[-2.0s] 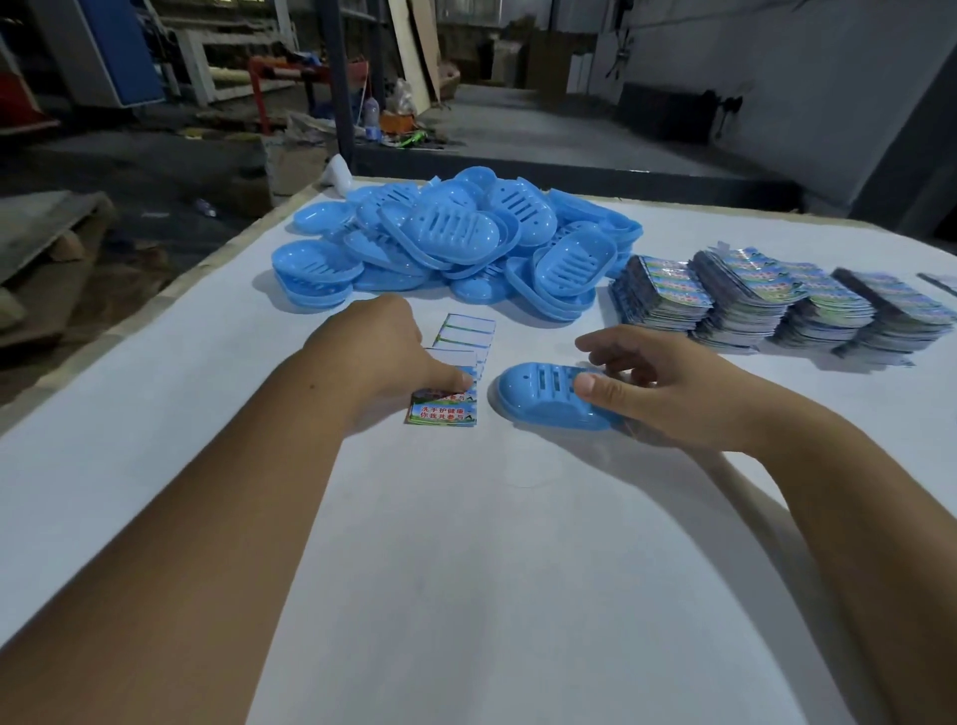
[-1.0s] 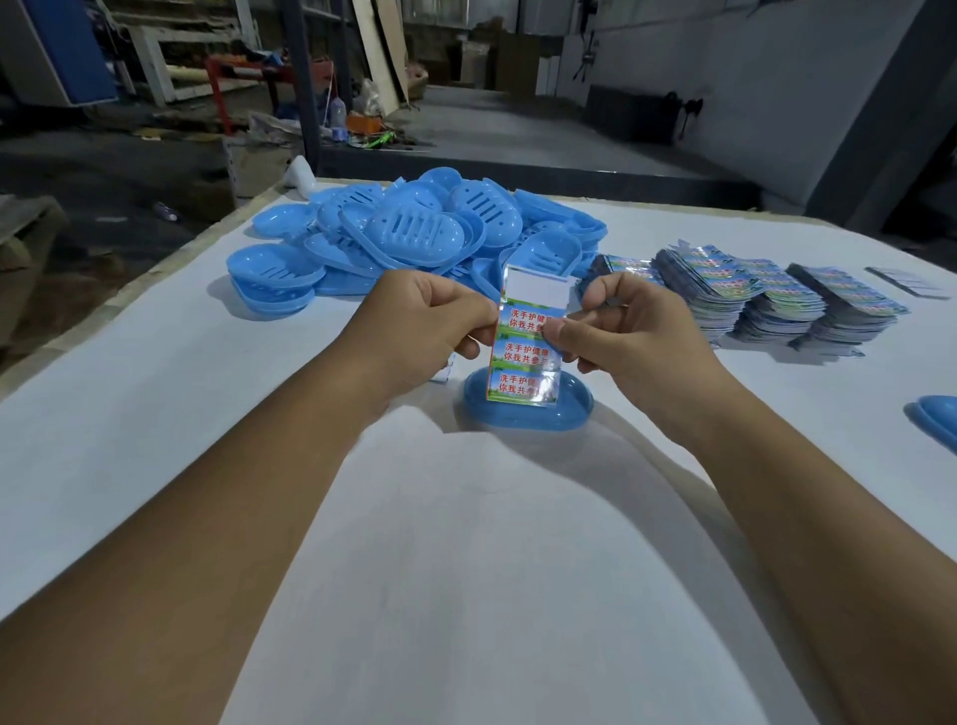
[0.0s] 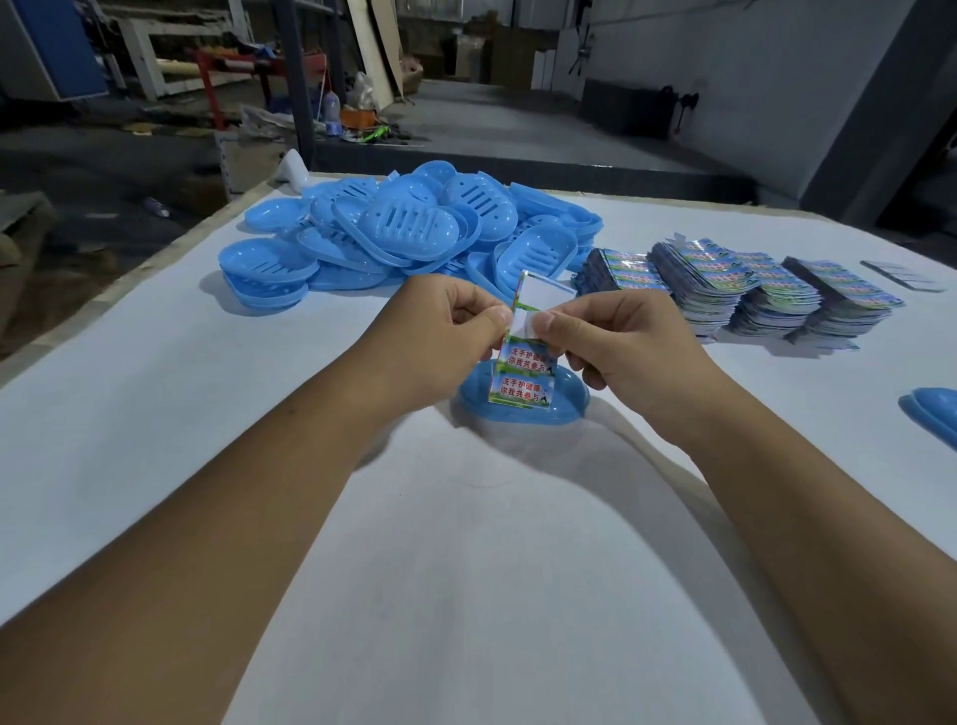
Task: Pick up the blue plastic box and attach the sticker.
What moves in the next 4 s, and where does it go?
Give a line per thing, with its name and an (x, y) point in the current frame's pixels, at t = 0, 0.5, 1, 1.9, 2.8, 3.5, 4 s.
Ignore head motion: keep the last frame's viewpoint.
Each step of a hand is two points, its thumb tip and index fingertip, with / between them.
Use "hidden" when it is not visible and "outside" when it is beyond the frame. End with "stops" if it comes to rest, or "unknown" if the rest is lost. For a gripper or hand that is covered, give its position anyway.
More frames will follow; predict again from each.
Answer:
sticker backing sheet: (531, 339) (471, 342) (429, 381) stops
small colorful sticker: (526, 323) (530, 318) (533, 326) (532, 332) (523, 335) (529, 378) (528, 379)
small colorful sticker: (522, 390) (466, 383) (399, 401) hidden hidden hidden hidden
left hand: (502, 311)/(508, 335) (426, 318)/(425, 346) (410, 307)/(404, 323) (537, 323)/(533, 339) (508, 319)/(483, 350) (516, 354)/(497, 369) (507, 359)/(483, 373)
right hand: (530, 318)/(531, 338) (549, 310)/(555, 335) (542, 314)/(555, 337) (531, 321)/(542, 341) (546, 330)/(556, 353) (530, 363)/(572, 380) (534, 369)/(569, 389)

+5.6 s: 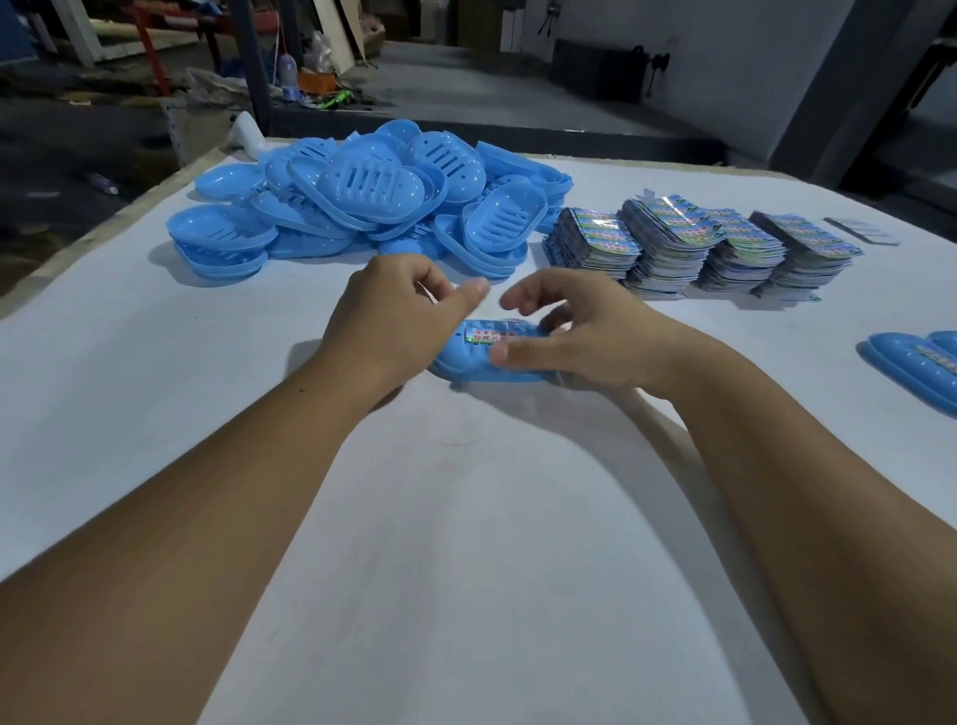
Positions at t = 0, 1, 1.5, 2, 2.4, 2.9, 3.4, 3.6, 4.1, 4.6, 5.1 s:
blue plastic slotted soap box: (492, 353) (915, 373) (905, 365) stops
blue plastic slotted soap box: (504, 217) (504, 217) (504, 217) (504, 217) (504, 217) (502, 211) (471, 252) (502, 320) (504, 353) stops
sticker backing sheet: (401, 329) (401, 329) (401, 329) (401, 329) (401, 329) (401, 329) hidden hidden hidden (398, 314) (382, 314)
small colorful sticker: (492, 332) hidden hidden (953, 357) hidden hidden hidden hidden hidden hidden hidden
right hand: (486, 350)/(504, 315) (886, 374)/(929, 367) (765, 321)/(773, 334) (473, 319)/(479, 325) (534, 253)/(516, 207) (537, 224)/(527, 226) (523, 232)/(495, 240) (560, 219)/(538, 226) (547, 219)/(529, 229) (530, 219)/(516, 222) (510, 225)/(501, 236)

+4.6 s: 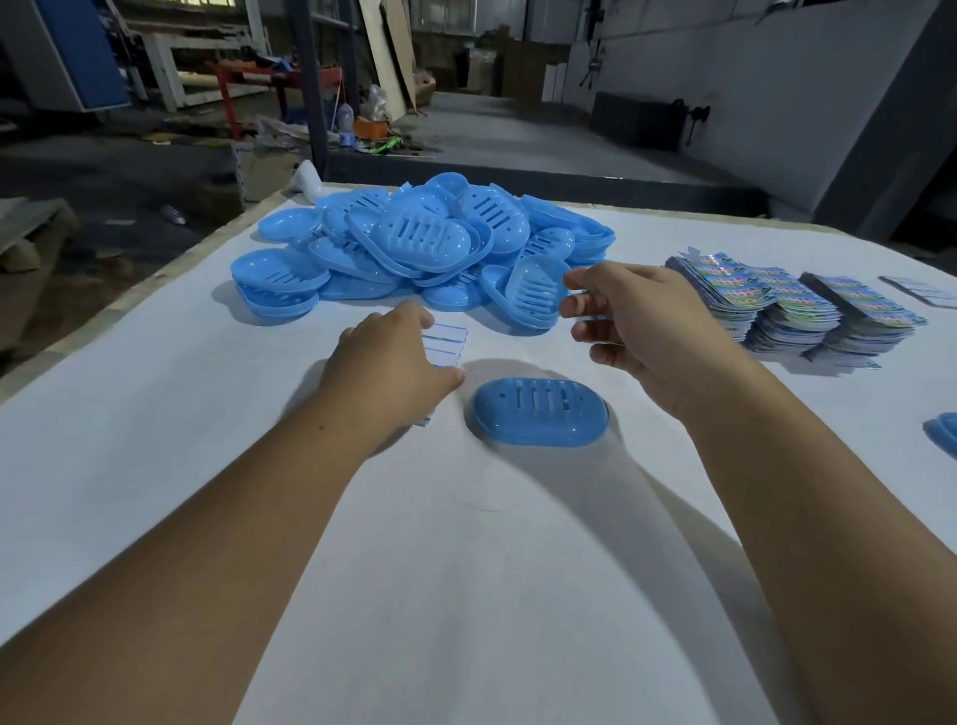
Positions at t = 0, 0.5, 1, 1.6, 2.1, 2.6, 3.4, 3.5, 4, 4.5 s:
sticker backing sheet: (440, 363) (424, 363) (416, 332) (522, 284) (522, 292) (511, 290) (437, 343) (431, 365) hidden hidden
small colorful sticker: hidden hidden hidden (518, 299) (521, 309) (516, 308) (537, 304) (535, 307) (521, 321) (504, 338)
small colorful sticker: hidden (417, 411) (409, 377) (517, 330) (522, 342) (484, 353) (432, 369) (423, 387) hidden hidden
left hand: (466, 369)/(427, 319) (447, 365)/(414, 303) (420, 282)/(405, 308) (473, 301)/(485, 324) (490, 305)/(501, 324) (493, 304)/(503, 321) (413, 323)/(390, 355) (406, 339)/(370, 361) (518, 315)/(514, 336) (509, 315)/(499, 340)
right hand: (576, 279)/(561, 280) (555, 284)/(546, 293) (534, 295)/(529, 310) (533, 293)/(530, 322) (522, 299)/(543, 322) (520, 300)/(517, 321) (552, 297)/(558, 313) (549, 299)/(555, 317) (517, 320)/(533, 347) (514, 323)/(533, 348)

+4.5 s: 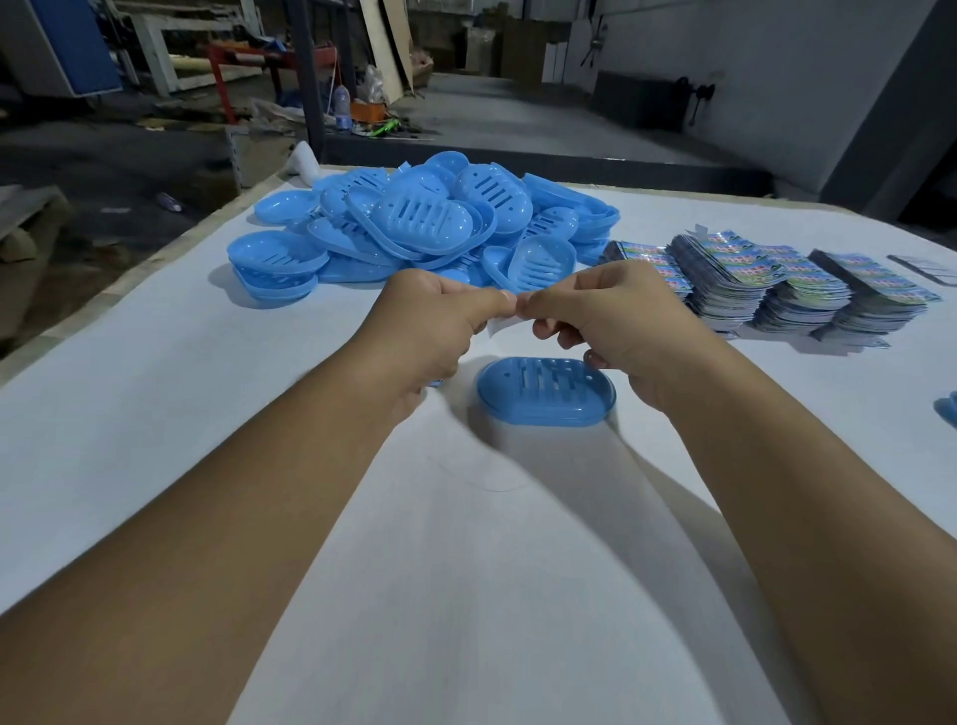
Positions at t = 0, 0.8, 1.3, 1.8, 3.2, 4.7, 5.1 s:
blue plastic slotted soap box: (546, 390) (546, 390) (546, 390) (546, 390) (546, 390) (732, 380) outside
small colorful sticker: (507, 318) (515, 307) (537, 331) (560, 375) (559, 385) (730, 370) outside
left hand: (512, 295)/(501, 321) (498, 289)/(474, 303) (512, 321)/(482, 346) (553, 357)/(522, 366) (541, 361)/(510, 375) (507, 298)/(477, 313) (445, 308)/(420, 304)
right hand: (517, 302)/(536, 328) (539, 294)/(552, 323) (559, 322)/(573, 340) (550, 369)/(600, 383) (557, 379)/(600, 386) (653, 388)/(685, 342) (917, 431)/(954, 410)

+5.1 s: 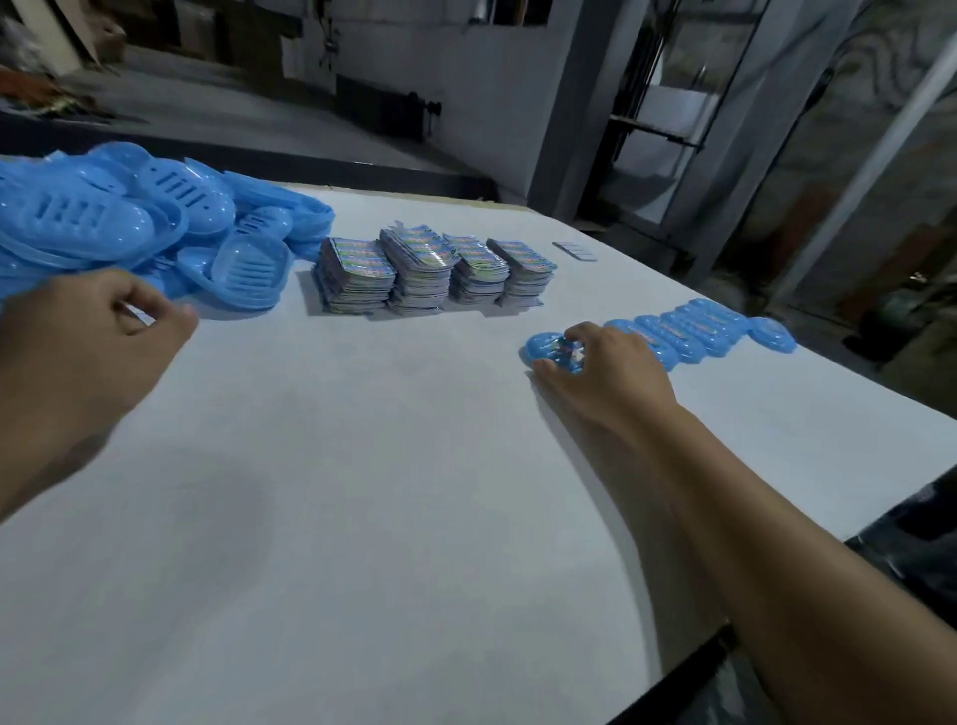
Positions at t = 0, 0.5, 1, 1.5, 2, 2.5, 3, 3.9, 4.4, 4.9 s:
blue plastic slotted soap box: (561, 354) (545, 350) (525, 345) stops
blue plastic slotted soap box: (250, 269) (250, 269) (250, 269) (248, 264) (234, 215) (227, 342) (240, 384) stops
sticker backing sheet: hidden hidden (129, 355) (129, 355) hidden hidden hidden (107, 353) (142, 287) (195, 255)
small colorful sticker: hidden hidden (116, 391) hidden hidden hidden hidden hidden (180, 333) (220, 299)
left hand: (132, 317)/(103, 317) (155, 299)/(139, 313) (102, 327)/(82, 329) (135, 356)/(89, 326) (184, 310)/(96, 199) (252, 370)/(229, 310) (260, 421)/(255, 326) (138, 375)/(70, 300) (159, 300)/(124, 259) (179, 293)/(142, 232)
right hand: (541, 356)/(563, 339) (529, 327)/(542, 335) (231, 304)/(246, 319) (251, 313)/(254, 299) (294, 223)/(272, 165) (266, 296)/(242, 301) (288, 275)/(283, 290) (273, 263)/(268, 251) (188, 290)/(211, 316) (226, 269)/(232, 308)

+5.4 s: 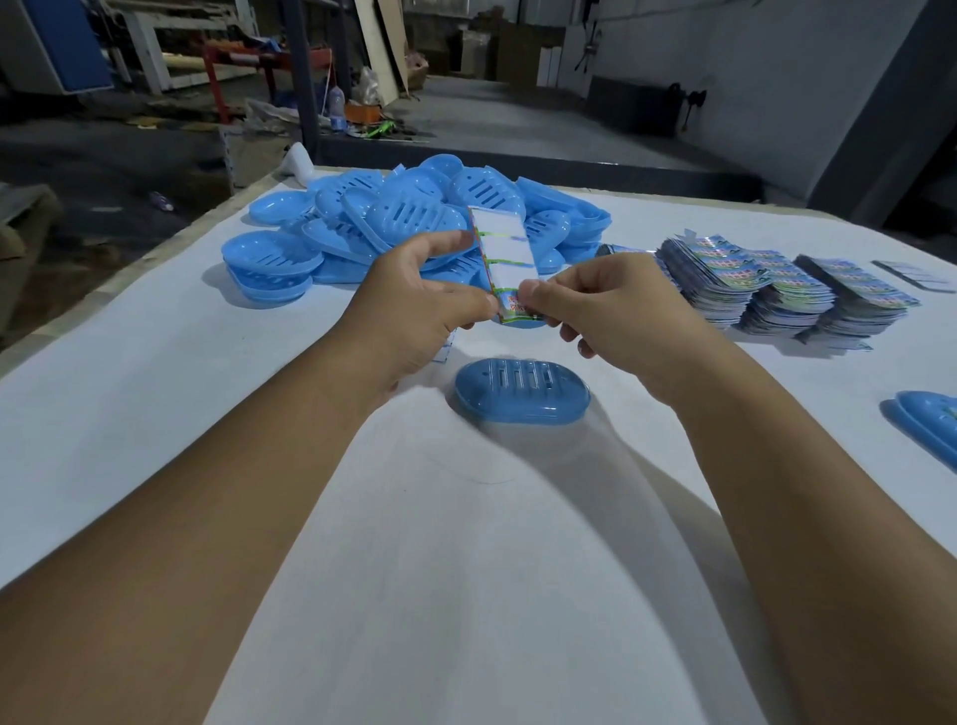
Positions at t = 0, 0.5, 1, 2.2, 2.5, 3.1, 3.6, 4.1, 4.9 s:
sticker backing sheet: (507, 265) (500, 268) (508, 310) (442, 345) hidden hidden hidden hidden hidden
small colorful sticker: (517, 305) (511, 311) (513, 310) (526, 307) (518, 319) (513, 312) (519, 319) (521, 315) (527, 345)
left hand: (497, 304)/(474, 239) (501, 307)/(479, 245) (512, 298)/(487, 270) (448, 298)/(441, 308) (510, 302)/(507, 327) (521, 301)/(511, 323) (496, 301)/(485, 328) (498, 297)/(482, 327) (522, 336)/(485, 354)
right hand: (522, 282)/(535, 318) (518, 299)/(520, 327) (518, 303)/(519, 336) (551, 291)/(554, 322) (539, 304)/(551, 329) (517, 282)/(515, 324) (545, 312)/(560, 340) (555, 307)/(552, 343) (537, 336)/(566, 358)

